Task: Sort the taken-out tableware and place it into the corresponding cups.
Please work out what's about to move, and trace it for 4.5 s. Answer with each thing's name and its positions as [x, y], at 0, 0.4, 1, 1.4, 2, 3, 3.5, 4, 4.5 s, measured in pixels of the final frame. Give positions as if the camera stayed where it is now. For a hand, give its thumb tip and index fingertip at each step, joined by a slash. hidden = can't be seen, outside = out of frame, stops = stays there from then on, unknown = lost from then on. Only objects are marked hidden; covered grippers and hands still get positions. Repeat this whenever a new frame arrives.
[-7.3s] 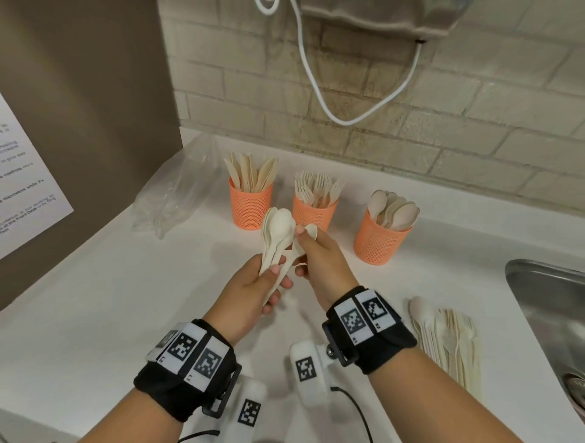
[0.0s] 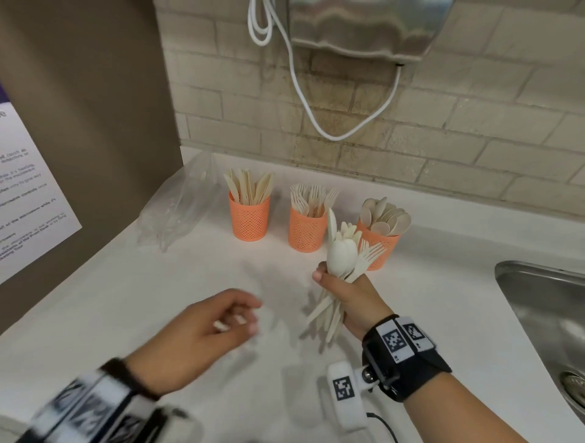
bundle of mixed plastic cutlery: [340, 274] [323, 275] [312, 272] [311, 279] [295, 293] [280, 303] [271, 300] [277, 295] [276, 298]
left hand: [270, 335]/[267, 308] [322, 319]/[329, 291] [327, 317]/[326, 297] [321, 308]/[328, 291] [314, 301]/[322, 294] [299, 305]/[308, 298] [291, 300]/[293, 285] [293, 298]/[300, 284] [291, 315]/[309, 295]
right hand: [309, 275]/[321, 275] [295, 285]/[293, 276] [290, 275]/[303, 239] [284, 292]/[302, 254] [309, 282]/[300, 272] [286, 294]/[295, 300] [294, 285]/[298, 298] [296, 280]/[287, 291] [284, 288]/[282, 290]

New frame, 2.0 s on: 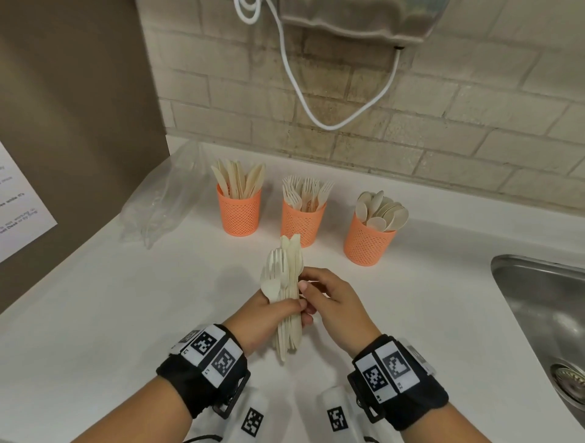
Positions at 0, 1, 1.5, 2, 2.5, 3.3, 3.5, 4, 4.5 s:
bundle of mixed plastic cutlery: [286, 294] [271, 305] [261, 301] [267, 296] [266, 300] [268, 294] stops
bunch of cream plastic knives: hidden hidden [289, 288] [301, 288] [300, 288] [315, 281] [317, 278] [326, 262] [305, 278]
left hand: [307, 302]/[315, 295] [291, 307]/[300, 299] [283, 301]/[284, 285] [284, 299]/[292, 284] [282, 318]/[301, 296] [284, 284]/[295, 274] [285, 286]/[294, 273] [283, 288]/[286, 276] [288, 309]/[301, 282]
right hand: [301, 282]/[292, 272] [277, 295]/[287, 301] [285, 285]/[290, 299] [287, 280]/[278, 292] [275, 289]/[273, 292] [291, 276]/[286, 276] [299, 270]/[294, 272] [322, 249]/[315, 251] [275, 289]/[277, 286]

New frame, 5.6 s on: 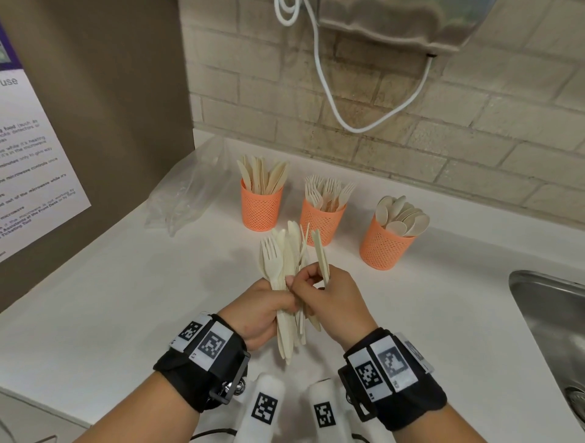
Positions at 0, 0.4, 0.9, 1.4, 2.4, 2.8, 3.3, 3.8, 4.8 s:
bunch of cream plastic knives: [324, 274] [322, 273] [339, 267] [326, 270] [317, 259] [316, 258] [318, 260] [336, 267] [337, 257]
left hand: [298, 311]/[322, 272] [301, 301]/[320, 277] [294, 276]/[301, 267] [303, 296]/[320, 271] [303, 301]/[319, 260] [300, 299]/[316, 254] [304, 294]/[317, 263] [298, 282]/[293, 269] [317, 302]/[326, 294]
right hand: [289, 278]/[295, 288] [298, 280]/[303, 283] [333, 256]/[329, 258] [287, 275]/[305, 271] [290, 267]/[299, 265] [291, 271]/[297, 267] [300, 268]/[306, 275] [319, 260]/[319, 264] [295, 254]/[296, 263]

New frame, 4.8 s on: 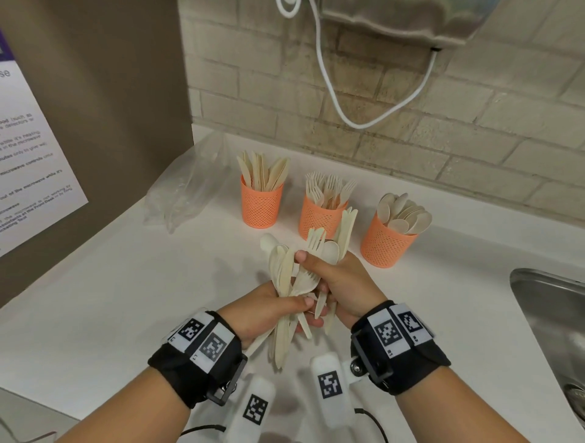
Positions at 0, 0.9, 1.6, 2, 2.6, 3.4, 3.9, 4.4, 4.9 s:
bundle of mixed plastic cutlery: [289, 292] [282, 282] [279, 264] [281, 263] [281, 266] [277, 267] [276, 265] [279, 264] [279, 268]
bunch of cream plastic knives: [339, 256] [347, 245] [324, 266] [316, 265] [315, 265] [316, 263] [319, 254] [325, 270] [342, 265]
left hand: [318, 301]/[327, 293] [305, 270]/[308, 271] [295, 265]/[309, 257] [296, 262]/[310, 265] [292, 264]/[301, 251] [295, 266]/[297, 252] [290, 264]/[295, 249] [295, 262]/[301, 247] [293, 270]/[301, 257]
right hand: [296, 252]/[297, 261] [315, 243]/[328, 255] [293, 287]/[298, 276] [287, 279]/[298, 279] [296, 269]/[299, 277] [296, 271]/[302, 269] [306, 257]/[311, 251] [289, 270]/[304, 273] [323, 253]/[326, 257]

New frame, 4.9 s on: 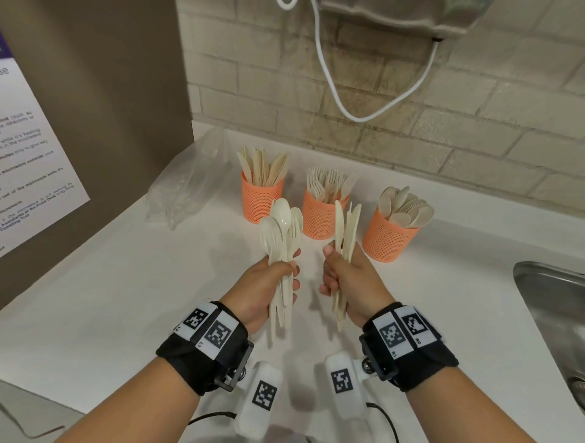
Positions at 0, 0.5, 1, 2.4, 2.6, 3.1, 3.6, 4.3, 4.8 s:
bundle of mixed plastic cutlery: [281, 263] [291, 286] [299, 291] [280, 268] [282, 266] [285, 269] [282, 269] [273, 263] [285, 269]
bunch of cream plastic knives: [344, 259] [329, 236] [331, 236] [329, 267] [322, 267] [328, 271] [329, 273] [351, 260] [331, 259]
left hand: [294, 264]/[302, 251] [327, 290]/[322, 291] [335, 300]/[329, 307] [296, 261]/[309, 260] [291, 258]/[308, 257] [299, 264]/[313, 267] [300, 264]/[316, 265] [288, 257]/[296, 262] [305, 261]/[318, 253]
right hand: [324, 248]/[327, 251] [290, 257]/[294, 237] [291, 258]/[302, 242] [291, 268]/[299, 268] [287, 285]/[298, 281] [297, 281]/[307, 285] [297, 275]/[317, 286] [334, 254]/[332, 247] [296, 256]/[301, 264]

